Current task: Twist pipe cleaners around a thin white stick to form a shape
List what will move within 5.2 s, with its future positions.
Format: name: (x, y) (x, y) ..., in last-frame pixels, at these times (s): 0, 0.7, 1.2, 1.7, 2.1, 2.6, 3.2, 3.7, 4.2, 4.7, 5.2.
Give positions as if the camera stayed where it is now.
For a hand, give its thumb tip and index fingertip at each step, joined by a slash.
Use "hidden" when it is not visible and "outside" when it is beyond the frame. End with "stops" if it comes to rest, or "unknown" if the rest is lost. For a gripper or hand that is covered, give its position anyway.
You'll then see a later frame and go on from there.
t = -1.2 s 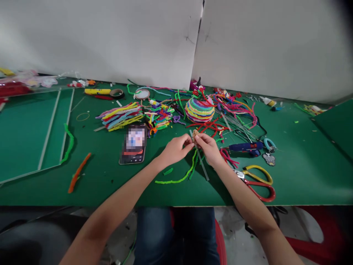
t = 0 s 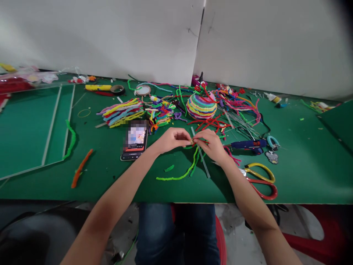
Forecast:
small tan pipe cleaner piece: (193, 141) (191, 133) (194, 134) (195, 134) (195, 134) (192, 138) (191, 136) (190, 138) (190, 139) (188, 125) (189, 121)
left hand: (193, 144)/(191, 141) (191, 133)/(187, 131) (192, 132)/(192, 129) (193, 136)/(195, 133) (193, 139)/(194, 134) (191, 142)/(192, 137) (140, 133)/(146, 129) (128, 141)/(136, 133) (118, 138)/(115, 124) (170, 128)/(174, 123) (187, 122)/(188, 122)
right hand: (194, 140)/(192, 141) (193, 138)/(190, 134) (196, 135)/(196, 134) (197, 135)/(197, 134) (196, 136)/(195, 136) (194, 139)/(193, 139) (192, 139)/(192, 137) (191, 140)/(192, 138) (192, 140)/(192, 138) (189, 126)/(190, 126) (189, 124)/(190, 125)

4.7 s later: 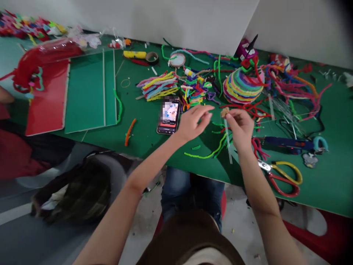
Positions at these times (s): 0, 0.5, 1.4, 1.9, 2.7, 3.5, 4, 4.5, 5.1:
left hand: (207, 114)/(211, 109) (224, 108)/(224, 108) (223, 109)/(222, 109) (221, 107)/(224, 105) (222, 110)/(221, 111) (223, 112)/(227, 112) (223, 119)/(229, 119) (220, 114)/(220, 114) (226, 110)/(225, 109)
right hand: (227, 115)/(226, 114) (225, 111)/(225, 111) (226, 113)/(226, 110) (225, 115)/(225, 112) (221, 118)/(221, 115) (225, 114)/(222, 120) (225, 115)/(226, 122) (223, 123)/(216, 119) (226, 117)/(227, 116)

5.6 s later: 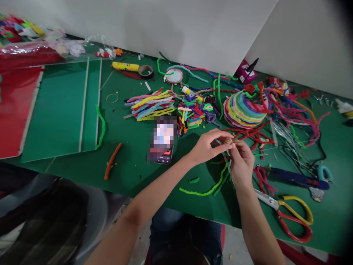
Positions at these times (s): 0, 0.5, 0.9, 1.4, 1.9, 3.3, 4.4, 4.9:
left hand: (233, 147)/(234, 140) (229, 141)/(231, 140) (229, 143)/(230, 137) (227, 141)/(228, 138) (230, 143)/(227, 141) (230, 144)/(224, 141) (226, 142)/(225, 141) (226, 143)/(226, 142)

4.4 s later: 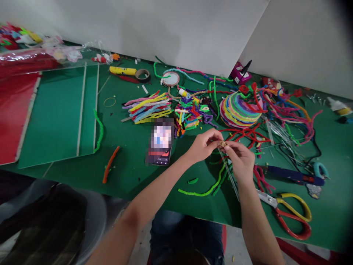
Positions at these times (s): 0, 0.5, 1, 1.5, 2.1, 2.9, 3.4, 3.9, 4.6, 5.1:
right hand: (224, 146)/(224, 143) (225, 145)/(225, 144) (226, 145)/(226, 144) (227, 145)/(227, 145) (226, 144)/(227, 143) (227, 145)/(227, 141) (226, 146)/(230, 141) (230, 146)/(238, 143) (229, 148)/(235, 147) (224, 148)/(229, 140)

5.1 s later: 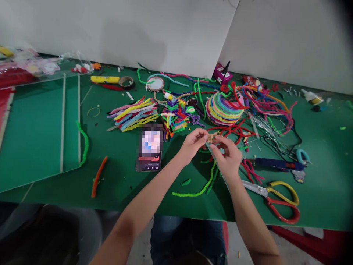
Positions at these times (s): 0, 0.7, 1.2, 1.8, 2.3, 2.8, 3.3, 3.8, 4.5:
small tan pipe cleaner piece: (211, 138) (213, 142) (213, 145) (213, 139) (211, 139) (210, 141) (212, 144) (212, 144) (210, 138)
left hand: (211, 135)/(208, 137) (211, 144)/(211, 141) (214, 148)/(212, 147) (213, 143)/(209, 141) (211, 141)/(211, 137) (209, 138)/(209, 134) (213, 147)/(211, 145) (210, 141)/(211, 144) (209, 137)/(209, 139)
right hand: (212, 146)/(215, 138) (214, 148)/(216, 147) (214, 146)/(217, 148) (214, 143)/(214, 141) (214, 144)/(211, 143) (216, 142)/(213, 143) (214, 148)/(209, 147) (213, 145)/(212, 146) (215, 144)/(214, 141)

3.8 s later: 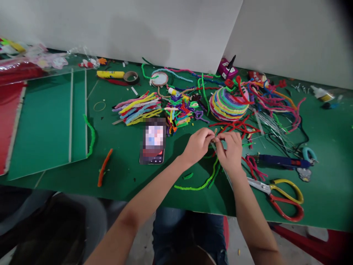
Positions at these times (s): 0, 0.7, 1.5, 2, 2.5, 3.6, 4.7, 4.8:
right hand: (216, 140)/(215, 140) (217, 139)/(217, 135) (214, 141)/(212, 139) (217, 137)/(217, 141) (229, 133)/(222, 134) (221, 138)/(218, 140) (223, 142)/(221, 134) (216, 146)/(216, 137)

